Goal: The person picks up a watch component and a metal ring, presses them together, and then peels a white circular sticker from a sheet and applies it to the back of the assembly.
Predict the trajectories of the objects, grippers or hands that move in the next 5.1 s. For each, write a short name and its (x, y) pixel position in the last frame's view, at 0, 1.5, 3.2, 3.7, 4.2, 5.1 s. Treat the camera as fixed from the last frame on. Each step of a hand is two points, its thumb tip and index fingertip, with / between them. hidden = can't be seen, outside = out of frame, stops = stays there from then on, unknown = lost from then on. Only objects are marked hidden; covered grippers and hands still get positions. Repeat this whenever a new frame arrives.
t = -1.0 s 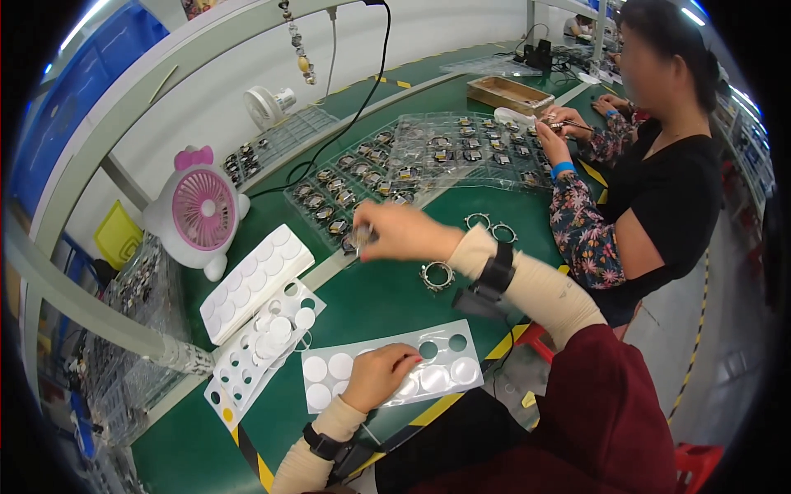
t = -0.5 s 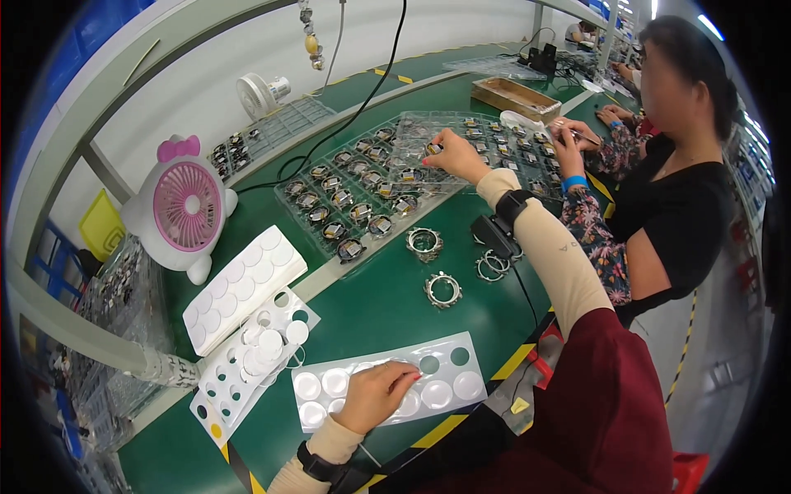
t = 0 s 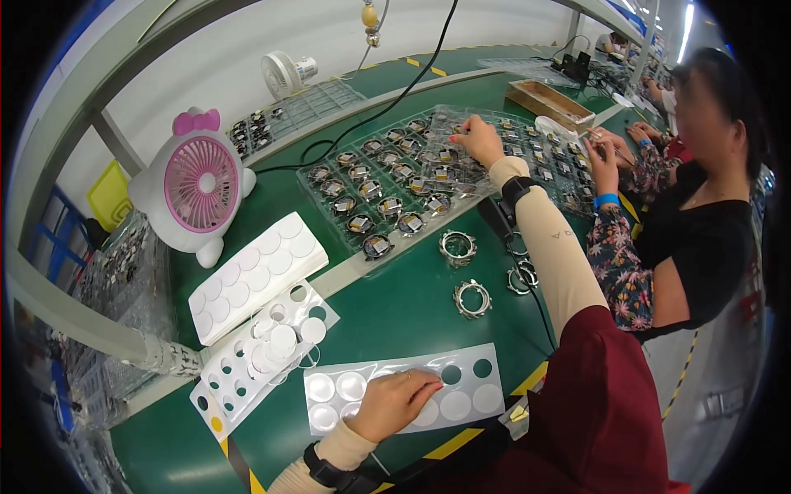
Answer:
silver metal ring: (471, 299) (496, 260) stops
left hand: (437, 387)/(435, 381) (419, 397)/(416, 395) (392, 394)/(388, 387) unknown
right hand: (451, 138)/(469, 129) (478, 295)/(475, 278) (343, 375)/(348, 376) (343, 373)/(347, 374) (342, 373)/(348, 373) (360, 367)/(357, 366)

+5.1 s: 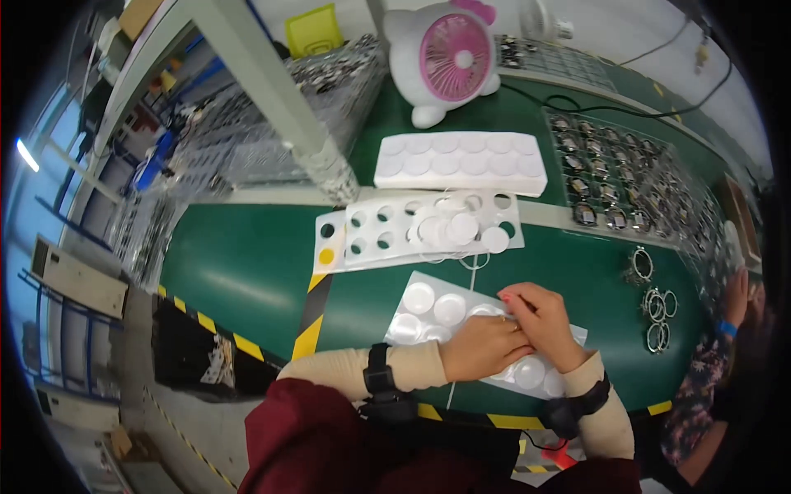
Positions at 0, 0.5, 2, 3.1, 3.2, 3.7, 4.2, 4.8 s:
bunch of used sticker sheets with white discs: (420, 230) (420, 230) (449, 216) (409, 168) (412, 169) (400, 176) (404, 176) hidden
thin white ring: (475, 257) (475, 257) (475, 257) (460, 250) (429, 248) (428, 237) (485, 225) (431, 254)
left hand: (525, 351)/(526, 341) (514, 346)/(520, 339) (437, 238)/(453, 217) (369, 199)/(392, 167) (369, 198)/(390, 166) (358, 203)/(375, 173) (360, 204)/(378, 173) unknown
right hand: (505, 299)/(501, 297) (500, 298)/(497, 294) (489, 306)/(490, 306) (447, 236)/(453, 233) (431, 229)/(437, 227) (450, 221)/(450, 219) (492, 224)/(491, 218) (445, 234)/(445, 231)

